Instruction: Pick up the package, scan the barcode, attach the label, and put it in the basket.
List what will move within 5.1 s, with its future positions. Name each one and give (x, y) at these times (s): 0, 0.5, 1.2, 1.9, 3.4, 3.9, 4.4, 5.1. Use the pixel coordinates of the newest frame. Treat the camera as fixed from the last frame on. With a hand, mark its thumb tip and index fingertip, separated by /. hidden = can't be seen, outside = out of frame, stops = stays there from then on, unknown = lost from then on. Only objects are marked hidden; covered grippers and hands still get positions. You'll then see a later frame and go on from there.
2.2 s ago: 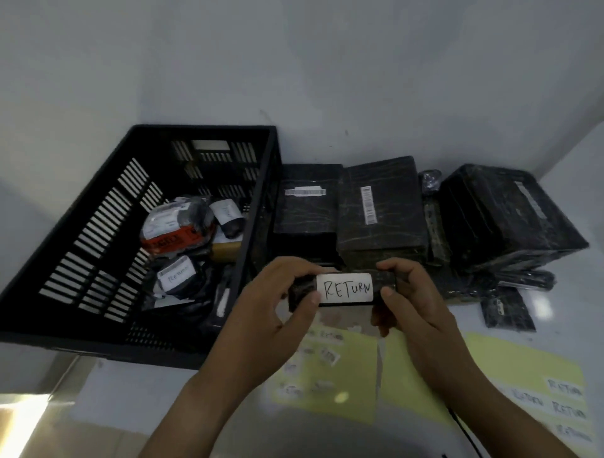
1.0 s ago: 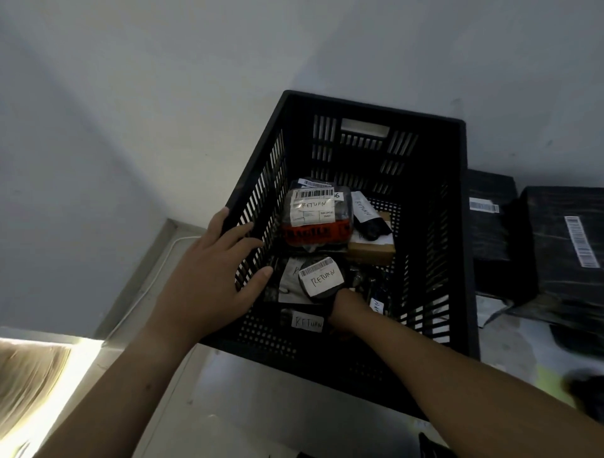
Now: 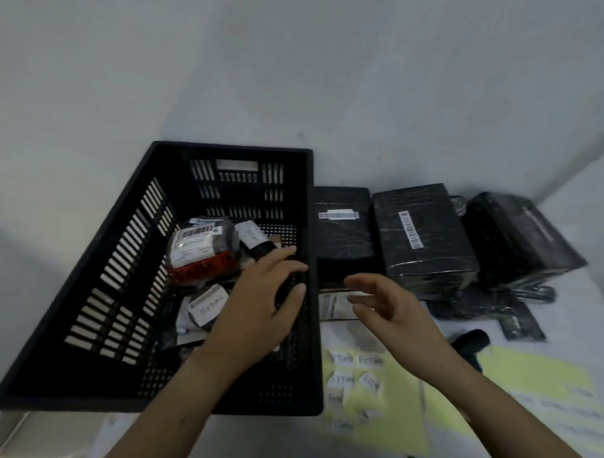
small square black package: (520, 323) (520, 323) (528, 321) (570, 331) (420, 317) (416, 316) hidden hidden
black handheld barcode scanner: (469, 349) (469, 349) (469, 349) (469, 349) (534, 368) outside hidden hidden
left hand: (303, 283)/(307, 266) (370, 297)/(361, 286) (446, 304)/(445, 261) (450, 303)/(450, 264) (394, 311)/(413, 308) (391, 313)/(403, 310) unknown
right hand: (356, 304)/(346, 279) (439, 346)/(430, 318) (526, 325)/(543, 331) (587, 346)/(594, 347) (525, 386)/(517, 361) outside/(594, 408) unknown

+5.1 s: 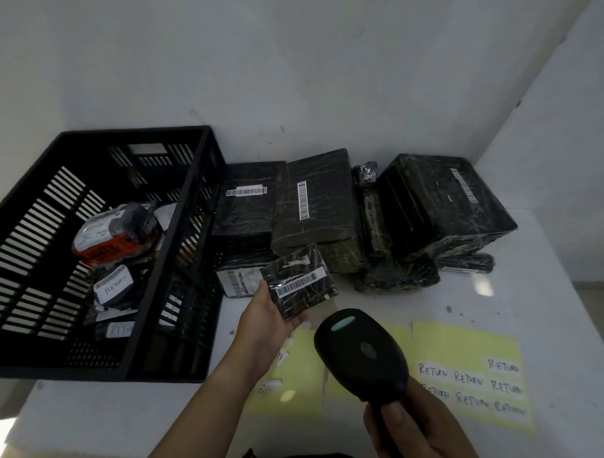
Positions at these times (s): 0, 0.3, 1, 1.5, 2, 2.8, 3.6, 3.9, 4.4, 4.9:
small square black package: hidden hidden (220, 342) (219, 353) (217, 365) (212, 398) (203, 402) (207, 402) (208, 395) (210, 388)
white RETURN sticker: (270, 386) (270, 386) (270, 386) (270, 386) (267, 387) (213, 372) (197, 378) (199, 377) (204, 372) (200, 365)

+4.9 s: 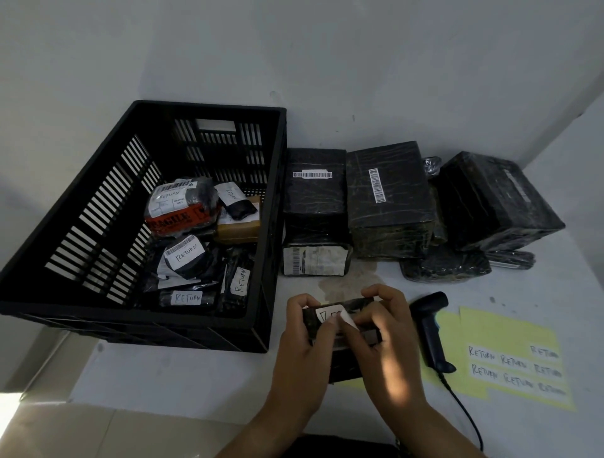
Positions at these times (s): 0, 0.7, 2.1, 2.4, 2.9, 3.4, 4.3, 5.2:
small square black package: (343, 338) (342, 343) (222, 226) (208, 278) (227, 287) (222, 274) stops
flat black package with large white shipping label: (316, 259) (316, 259) hidden hidden hidden hidden (318, 259) (395, 273)
white RETURN sticker: (335, 316) (341, 320) (218, 203) (192, 272) (215, 276) hidden hidden hidden
left hand: (329, 316)/(327, 307) (320, 305)/(325, 309) (123, 237)/(129, 224) (99, 262)/(107, 239) (102, 270)/(115, 247) (119, 262)/(133, 253) (301, 252)/(295, 224) (369, 277)/(325, 225)
right hand: (343, 318)/(352, 332) (345, 309)/(347, 305) (258, 222)/(248, 186) (215, 258)/(207, 254) (233, 274)/(229, 254) (223, 254)/(211, 232) (337, 268)/(345, 262) (405, 306)/(404, 298)

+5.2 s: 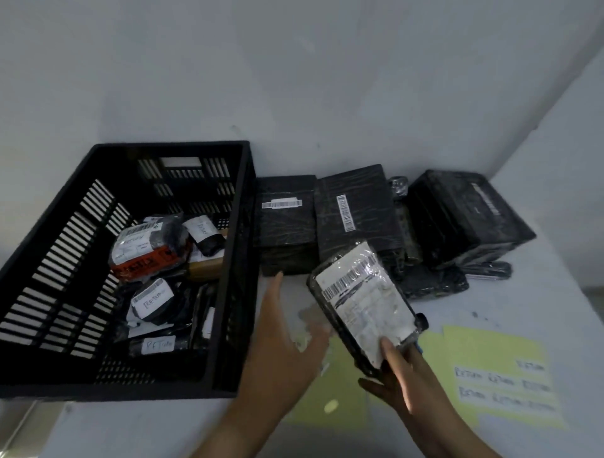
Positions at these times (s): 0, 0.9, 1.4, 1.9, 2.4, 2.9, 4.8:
flat black package with large white shipping label: (366, 307) (337, 331) (353, 329) hidden hidden hidden hidden
black handheld barcode scanner: (416, 329) (408, 345) (445, 352) hidden hidden hidden hidden
left hand: (333, 322)/(286, 269) (325, 343)/(320, 328) (338, 338)/(335, 325) unknown
right hand: (376, 345)/(380, 330) (403, 372)/(419, 350) (445, 372)/(443, 351) unknown

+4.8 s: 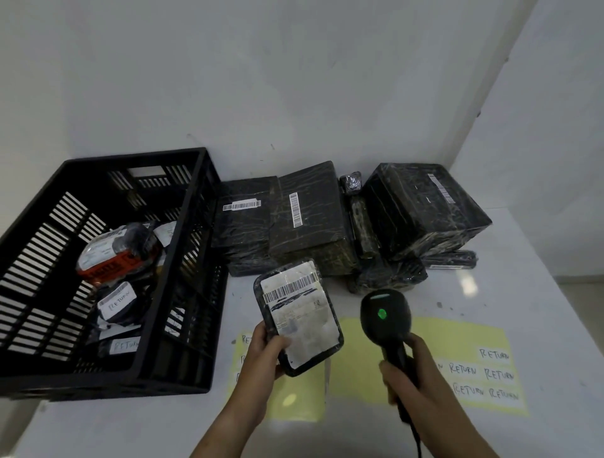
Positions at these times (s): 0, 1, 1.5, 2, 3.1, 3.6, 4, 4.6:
flat black package with large white shipping label: hidden (227, 403) (229, 406) (236, 393) (223, 394) (225, 396) (234, 390) (222, 332)
white RETURN sticker: hidden (275, 360) (278, 357) (235, 390) (227, 395) (224, 396) (233, 391) (222, 333)

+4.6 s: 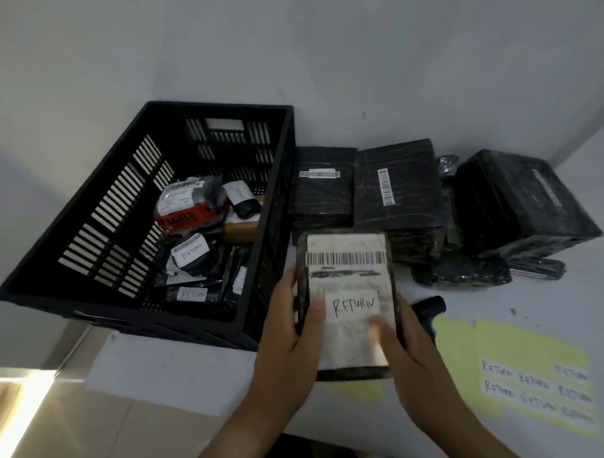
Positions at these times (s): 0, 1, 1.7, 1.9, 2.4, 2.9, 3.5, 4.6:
flat black package with large white shipping label: (348, 304) (214, 210) (221, 260) (222, 261) (215, 259) stops
long wrapped package with barcode and red mark: (451, 217) (451, 217) (451, 217) (451, 217) (451, 217) (451, 217) (451, 217) (462, 312)
white RETURN sticker: (352, 305) (219, 211) (223, 259) (224, 258) (222, 260) (222, 260) hidden hidden
left hand: (319, 287)/(311, 255) (100, 228)/(108, 206) (112, 229)/(115, 207) (112, 231)/(115, 210) (127, 224)/(139, 203) (306, 267)/(300, 245) (387, 253)/(379, 223) (461, 262)/(427, 248)
right hand: (372, 317)/(369, 282) (232, 217)/(246, 177) (210, 265)/(252, 225) (210, 270)/(249, 229) (205, 250)/(207, 205) (362, 316)/(365, 280) (474, 237)/(483, 215) (512, 341)/(475, 326)

